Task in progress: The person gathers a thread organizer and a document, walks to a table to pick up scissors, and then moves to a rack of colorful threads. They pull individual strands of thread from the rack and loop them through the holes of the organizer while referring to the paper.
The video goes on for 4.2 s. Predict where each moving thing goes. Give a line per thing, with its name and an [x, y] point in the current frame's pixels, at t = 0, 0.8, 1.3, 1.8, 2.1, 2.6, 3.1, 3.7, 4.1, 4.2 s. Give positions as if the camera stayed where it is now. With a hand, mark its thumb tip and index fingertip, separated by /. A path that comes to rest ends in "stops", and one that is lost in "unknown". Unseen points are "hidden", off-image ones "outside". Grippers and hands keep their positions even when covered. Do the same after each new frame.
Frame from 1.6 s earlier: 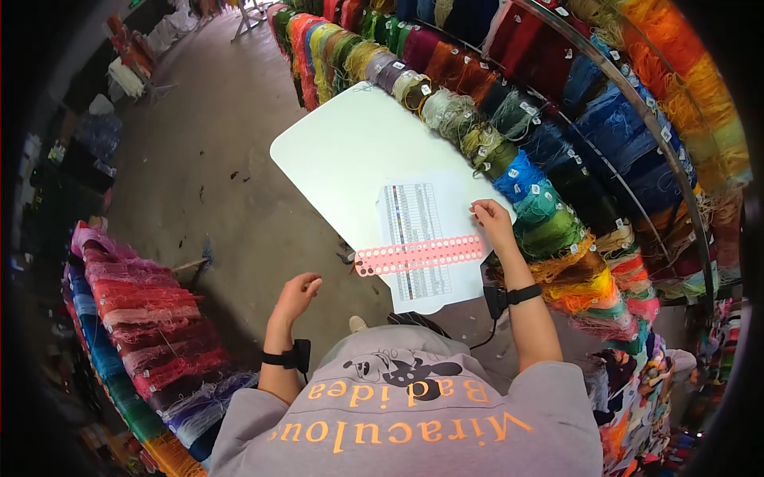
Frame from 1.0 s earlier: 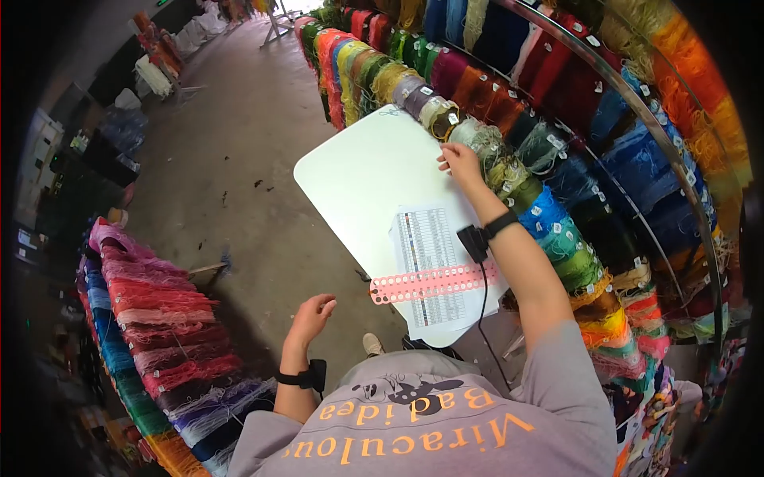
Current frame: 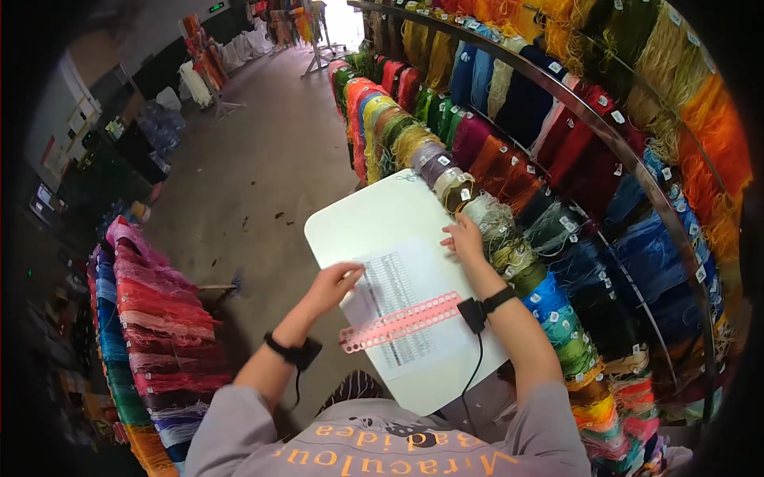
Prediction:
golden orange thread strand: [450, 199] [450, 199] [414, 148] [384, 116] [381, 113] [379, 77] [462, 104] [533, 117] [555, 77] [553, 78]
left hand: [361, 274]/[365, 270] [408, 174]/[419, 177] [379, 101]/[403, 107] [330, 59]/[346, 56] [345, 66]/[355, 67] [347, 31]/[376, 38] [363, 24]/[406, 33] [292, 168]/[303, 171] [253, 233]/[258, 234] [253, 236]/[257, 237]
right hand: [451, 225]/[453, 217] [456, 269]/[452, 266] [441, 239]/[438, 237] [454, 263]/[452, 261] [456, 271]/[454, 269] [466, 203]/[475, 192] [448, 45]/[445, 53] [560, 21]/[558, 25] outside outside

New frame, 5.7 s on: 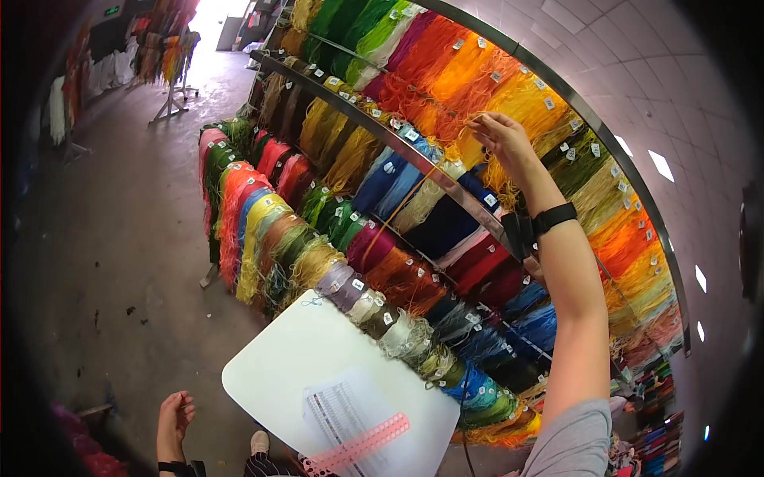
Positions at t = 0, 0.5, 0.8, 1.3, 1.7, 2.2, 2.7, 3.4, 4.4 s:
golden orange thread strand: [412, 194] [453, 266] [514, 364] hidden hidden hidden hidden hidden hidden
left hand: [178, 394]/[184, 394] [175, 397]/[180, 396] [185, 376]/[190, 377] [215, 391]/[219, 389] [235, 459]/[237, 454] outside outside [191, 415]/[197, 414] [163, 390]/[170, 390]
right hand: [486, 115]/[479, 115] [547, 237]/[540, 237] [608, 379]/[604, 376] [582, 459]/[579, 461] [560, 413]/[555, 414] [555, 404]/[551, 404] [557, 399]/[555, 395] [421, 382]/[415, 378] [399, 332]/[398, 334]

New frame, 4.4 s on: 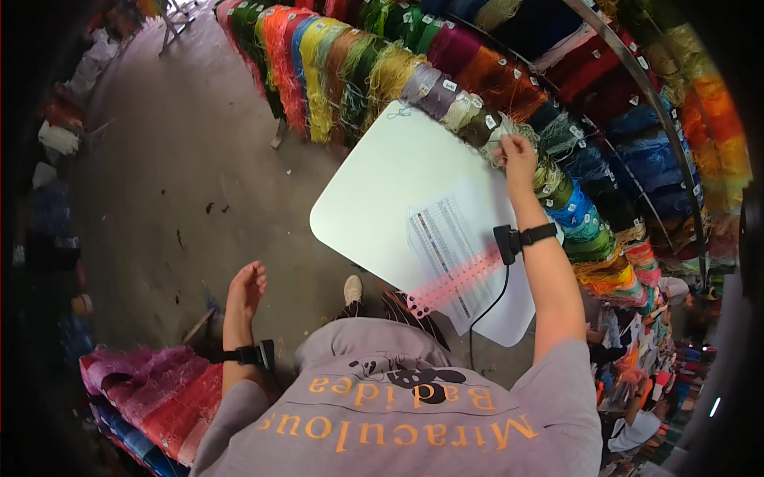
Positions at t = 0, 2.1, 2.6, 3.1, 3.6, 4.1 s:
left hand: [250, 266]/[257, 264] [339, 310]/[346, 310] [316, 321]/[323, 318] [317, 317]/[324, 316] [316, 316]/[323, 315] [341, 302]/[348, 302]
right hand: [506, 138]/[504, 140] [582, 170]/[575, 168] [484, 138]/[487, 144] [497, 150]/[496, 152] [523, 149]/[519, 146] [732, 336]/[725, 332]

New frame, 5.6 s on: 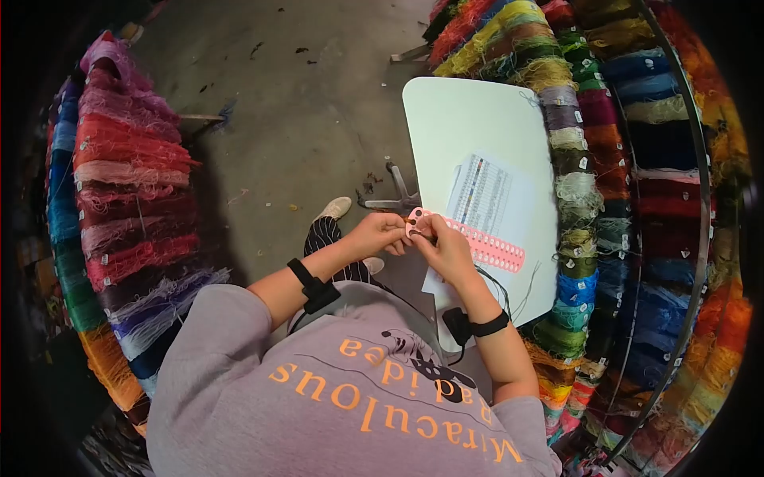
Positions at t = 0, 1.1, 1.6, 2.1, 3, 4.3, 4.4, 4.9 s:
pink perforated thread organizer: [468, 242] [473, 243] [474, 243] [481, 240] [559, 432] [507, 221] stops
printed paper color chart: [477, 221] [477, 221] [477, 221] [477, 221] [477, 221] [491, 192] [492, 190] [503, 186]
dark olive thread strand: [492, 278] [465, 301] [448, 239] [471, 200] [503, 254] [572, 254] stops
left hand: [406, 230]/[408, 236] [382, 233]/[402, 215] [394, 226]/[394, 230] [333, 242]/[338, 254] [423, 83]/[436, 95] [490, 150]/[504, 148] [494, 151]/[508, 148] [540, 134]/[538, 136]
right hand: [417, 236]/[423, 228] [429, 237]/[428, 233] [461, 255]/[468, 232] [471, 251]/[486, 229] [583, 412]/[587, 404] [506, 222]/[518, 225] [501, 224]/[514, 224] [499, 229]/[514, 222]

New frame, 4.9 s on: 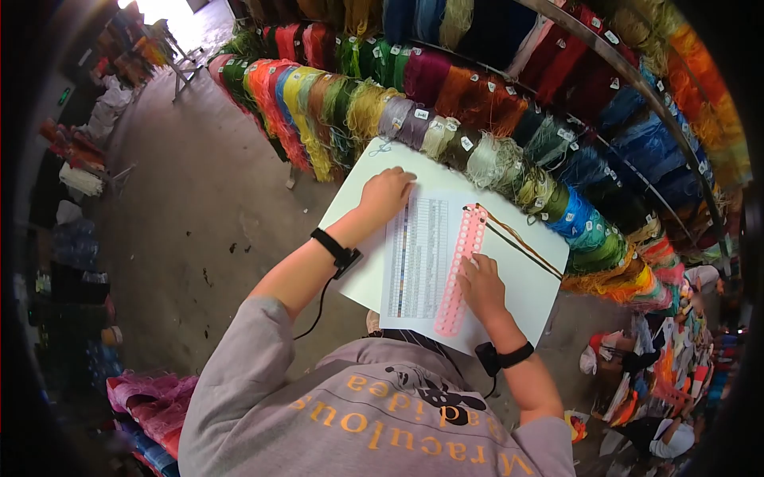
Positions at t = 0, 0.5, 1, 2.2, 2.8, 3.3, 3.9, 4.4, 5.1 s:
gray-purple thread strand: hidden hidden [422, 141] [438, 174] [441, 180] [435, 182] [538, 284] [541, 310] [530, 270]
left hand: [410, 185]/[412, 184] [413, 136]/[411, 134] [420, 141]/[414, 141] [417, 148]/[412, 147] [414, 147]/[413, 148] [447, 214]/[449, 210] [443, 263]/[444, 267] [404, 212]/[413, 216] [466, 216]/[470, 221]
right hand: [461, 278]/[466, 260] [462, 279]/[467, 260] [463, 279]/[468, 260] [455, 179]/[450, 187] [456, 190]/[450, 196] [461, 178]/[452, 184] [666, 327]/[658, 326] [665, 313]/[665, 304] [478, 217]/[476, 220]

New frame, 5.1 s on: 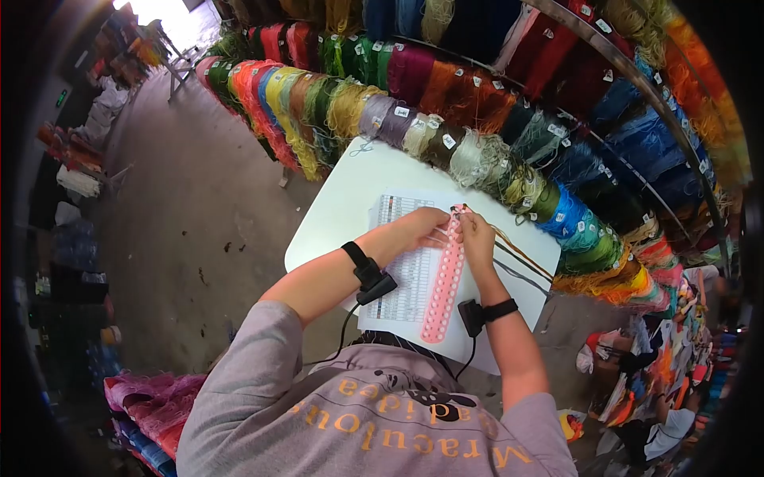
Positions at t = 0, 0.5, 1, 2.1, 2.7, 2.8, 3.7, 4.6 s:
pink perforated thread organizer: [446, 274] [451, 278] [449, 277] [448, 278] [451, 279] [451, 276] [503, 273] [541, 287]
dark olive thread strand: [521, 254] [521, 254] [521, 254] [521, 254] [521, 254] [521, 254] [548, 271] [474, 302]
gray-purple thread strand: [516, 273] [519, 273] [485, 254] [387, 186] [378, 200] [384, 200] [402, 198] [428, 231]
left hand: [448, 216]/[453, 222] [453, 216]/[456, 223] [421, 197]/[423, 203] [359, 189]/[364, 196] [306, 181]/[301, 184] [336, 193]/[331, 191] [472, 207]/[469, 215] [469, 194]/[478, 188]
right hand: [461, 218]/[459, 220] [459, 219]/[463, 217] [453, 223]/[458, 217] [445, 232]/[456, 215] [442, 238]/[457, 219] [444, 248]/[461, 225] [495, 273]/[517, 237] [529, 292]/[554, 251]

